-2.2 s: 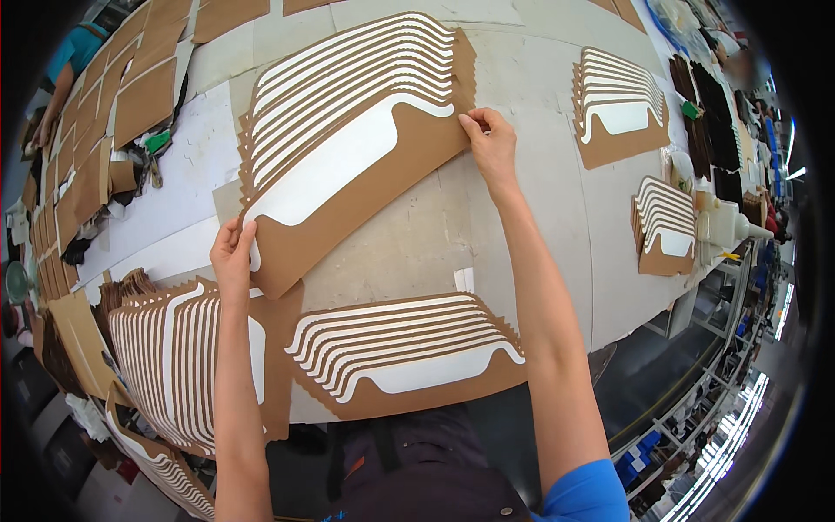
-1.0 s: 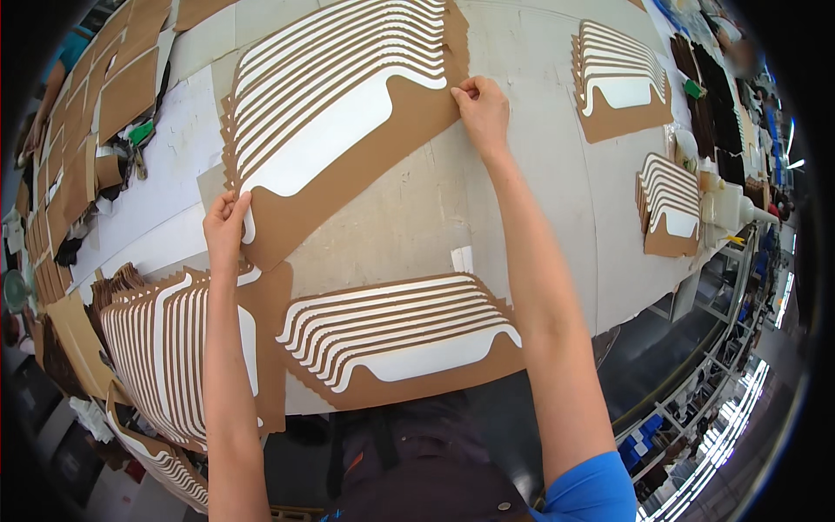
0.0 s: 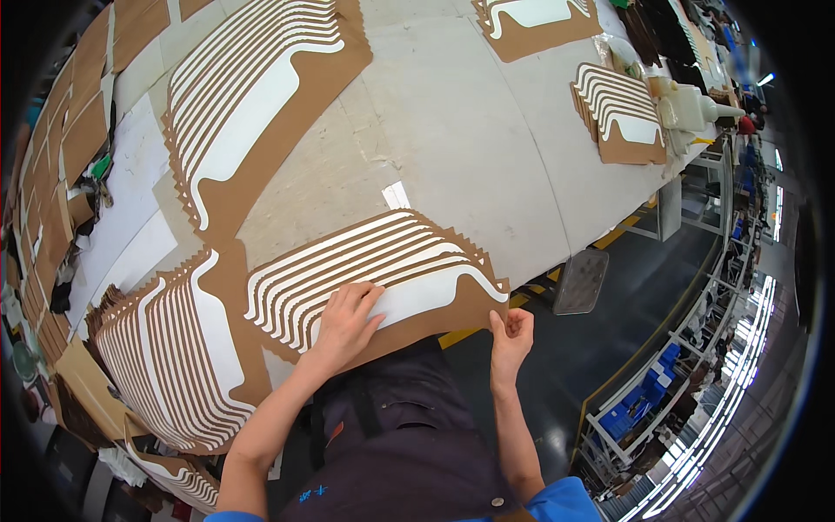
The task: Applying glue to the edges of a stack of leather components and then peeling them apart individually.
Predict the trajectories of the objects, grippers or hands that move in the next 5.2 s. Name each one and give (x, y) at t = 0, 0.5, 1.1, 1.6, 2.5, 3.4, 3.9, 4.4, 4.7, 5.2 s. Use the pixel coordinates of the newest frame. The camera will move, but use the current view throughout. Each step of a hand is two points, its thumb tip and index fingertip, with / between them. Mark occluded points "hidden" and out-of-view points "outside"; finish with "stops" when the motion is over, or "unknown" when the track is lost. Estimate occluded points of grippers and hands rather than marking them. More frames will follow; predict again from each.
brown leather piece with white lining: (412, 308) (411, 307) (432, 327) (275, 157) (280, 146) (273, 135) (273, 135) (273, 135) hidden hidden
brown leather piece with white lining: hidden hidden (379, 294) (379, 294) (379, 294) (395, 307) (406, 307) (308, 184) (273, 149) (280, 151)
left hand: (379, 317)/(380, 290) (384, 321)/(381, 287) (356, 335)/(354, 316) (200, 215)/(181, 185) (204, 197)/(189, 178) (274, 252)/(266, 232) (364, 306)/(361, 268) (233, 264)/(234, 260) (204, 216)/(206, 213) (211, 214)/(212, 214)
right hand: (494, 315)/(506, 312) (499, 307)/(506, 302) (546, 320)/(553, 311) (367, 59)/(370, 63) (367, 60)/(373, 62) (481, 273)/(496, 261) (473, 349)/(481, 349) (413, 107)/(413, 105) (368, 66)/(377, 65) (368, 70)/(376, 70)

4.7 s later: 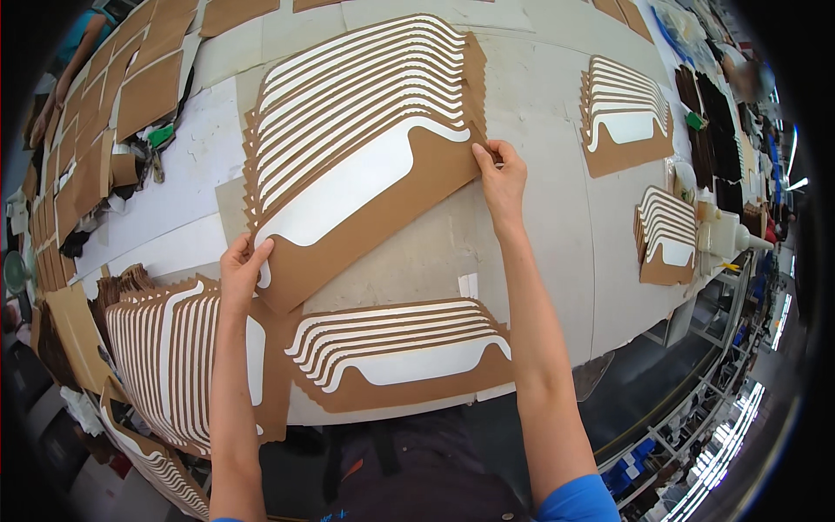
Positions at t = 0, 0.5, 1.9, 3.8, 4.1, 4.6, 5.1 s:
brown leather piece with white lining: (420, 368) (420, 368) (431, 368) (452, 274) (371, 222) (369, 213) (366, 208)
left hand: (269, 241)/(269, 237) (275, 240)/(273, 237) (388, 365)/(392, 345) (340, 325)/(341, 313) (275, 266)/(275, 256) (272, 252)/(272, 246) (267, 259)/(263, 250)
right hand: (476, 147)/(482, 147) (471, 147)/(477, 149) (506, 365)/(516, 362) (619, 242)/(614, 231) (484, 160)/(485, 160) (476, 160)/(481, 161) (489, 176)/(495, 172)

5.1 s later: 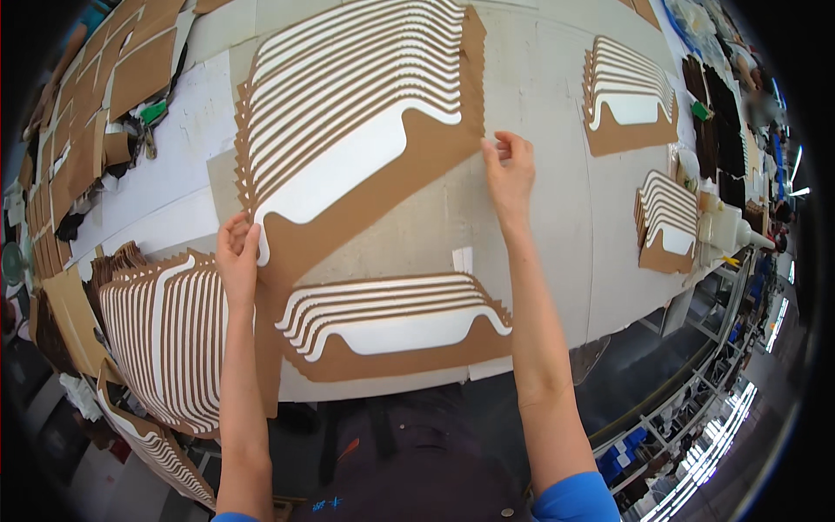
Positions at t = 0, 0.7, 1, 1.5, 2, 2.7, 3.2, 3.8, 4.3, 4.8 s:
brown leather piece with white lining: (410, 338) (423, 342) (420, 436) (397, 275) (362, 195) (361, 199) (357, 180) (357, 180) (357, 180) hidden
brown leather piece with white lining: hidden hidden (406, 331) (406, 331) (406, 331) (406, 331) (406, 331) (422, 387) (388, 256) (366, 206)
left hand: (258, 232)/(254, 223) (379, 342)/(380, 314) (356, 353)/(370, 319) (282, 290)/(283, 278) (264, 234)/(266, 225) (266, 228)/(267, 222) (293, 286)/(283, 270) (372, 338)/(377, 309) (279, 286)/(276, 269) (269, 246)/(266, 233)
right hand: (487, 150)/(494, 146) (493, 358)/(501, 355) (487, 483)/(492, 487) (524, 258)/(521, 251) (472, 136)/(477, 137) (468, 136)/(472, 140) (492, 314)/(509, 304) (478, 433)/(490, 440) (518, 217)/(518, 209) (468, 144)/(475, 147)

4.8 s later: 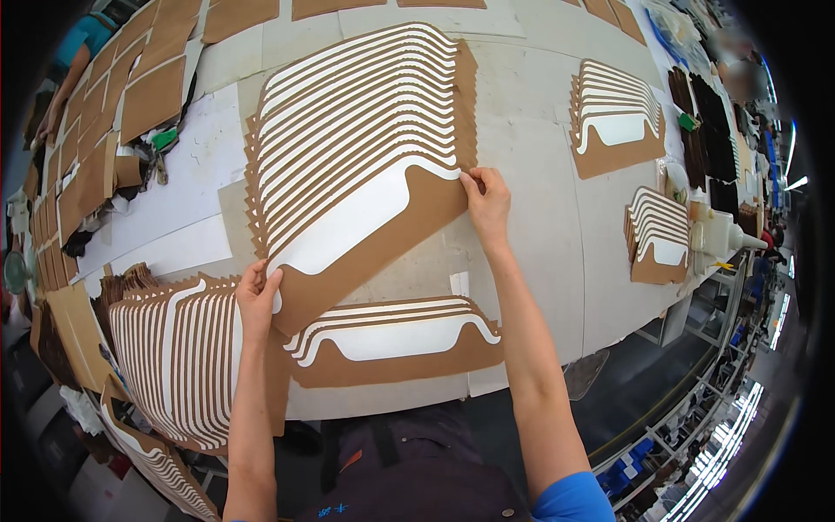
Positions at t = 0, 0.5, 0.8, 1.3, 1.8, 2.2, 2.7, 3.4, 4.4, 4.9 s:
brown leather piece with white lining: (399, 345) (399, 345) (399, 345) (399, 345) (416, 368) (446, 446) (370, 256) (364, 246) (355, 236) (356, 233)
brown leather piece with white lining: hidden hidden hidden hidden hidden (401, 351) (401, 351) (401, 351) (401, 351) (419, 359)
right hand: (462, 175)/(469, 177) (454, 175)/(463, 180) (455, 174)/(465, 175) (496, 342)/(511, 335) (497, 399)/(505, 396) (521, 489)/(533, 489) (474, 199)/(475, 199) (457, 190)/(465, 192) (492, 264)/(505, 256) (498, 380)/(504, 383)

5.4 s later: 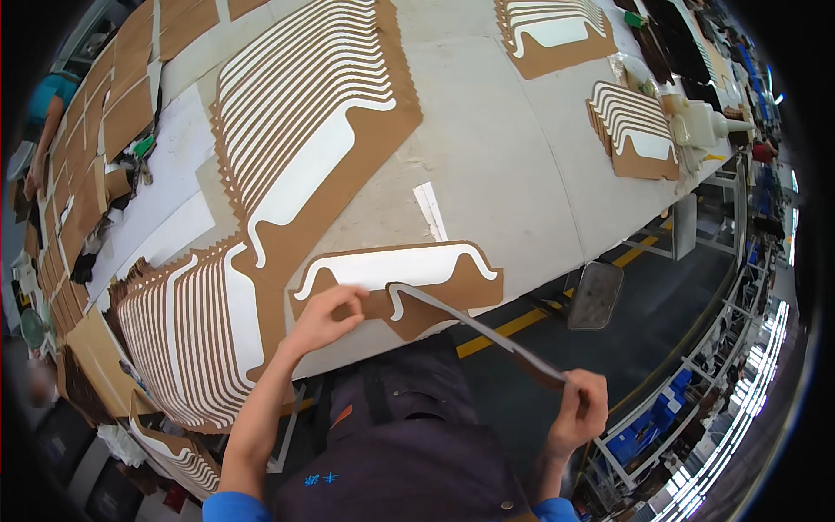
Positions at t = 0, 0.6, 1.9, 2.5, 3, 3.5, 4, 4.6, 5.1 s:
brown leather piece with white lining: (472, 326) (446, 329) (396, 285) (397, 281) (423, 286) (348, 235) (336, 197) (331, 192) (323, 195)
brown leather piece with white lining: (394, 271) (394, 271) (394, 271) (405, 251) (438, 250) (328, 188) (302, 155) hidden hidden
left hand: (357, 320)/(352, 309) (364, 333)/(363, 322) (317, 278)/(310, 272) (319, 280)/(304, 267) (387, 276)/(392, 251) (286, 278)/(283, 276) (274, 237)/(273, 234) (268, 229)/(253, 221) (282, 398)/(278, 403)
right hand: (569, 379)/(571, 377) (556, 332)/(553, 323) (486, 285)/(490, 287) (478, 285)/(490, 285) (517, 316)/(524, 314) (436, 167)/(439, 163) (408, 126)/(414, 119) (410, 122)/(419, 114) (384, 176)/(390, 149)

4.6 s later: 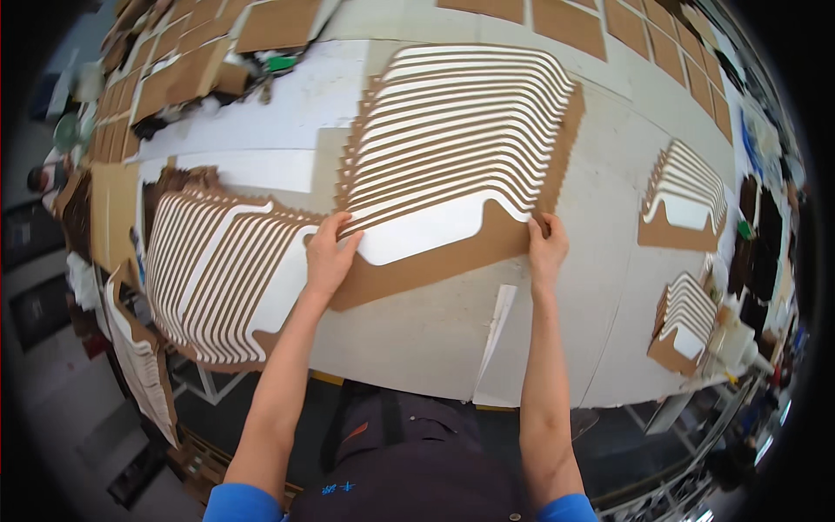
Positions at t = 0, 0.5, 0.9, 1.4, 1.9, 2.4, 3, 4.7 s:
small bunch of lined leather pieces: (277, 295) (277, 295) (271, 300) (247, 329) (321, 377) (411, 353) (415, 362) (415, 362)
brown leather piece with white lining: (287, 300) (287, 300) (286, 302) (261, 331) (336, 386) (415, 361) (423, 369) (429, 256)
left hand: (359, 232)/(348, 215) (265, 362)/(258, 361) (275, 357)/(275, 345) (241, 395)/(246, 392) (261, 426)/(261, 411) (313, 381)/(304, 371) (373, 376)/(377, 355) (345, 254)/(345, 249)
right hand: (531, 220)/(541, 217) (485, 257)/(504, 239) (353, 338)/(353, 329) (287, 313)/(286, 306) (422, 370)/(425, 343) (503, 375)/(508, 372) (506, 389)/(512, 383) (527, 233)/(531, 233)

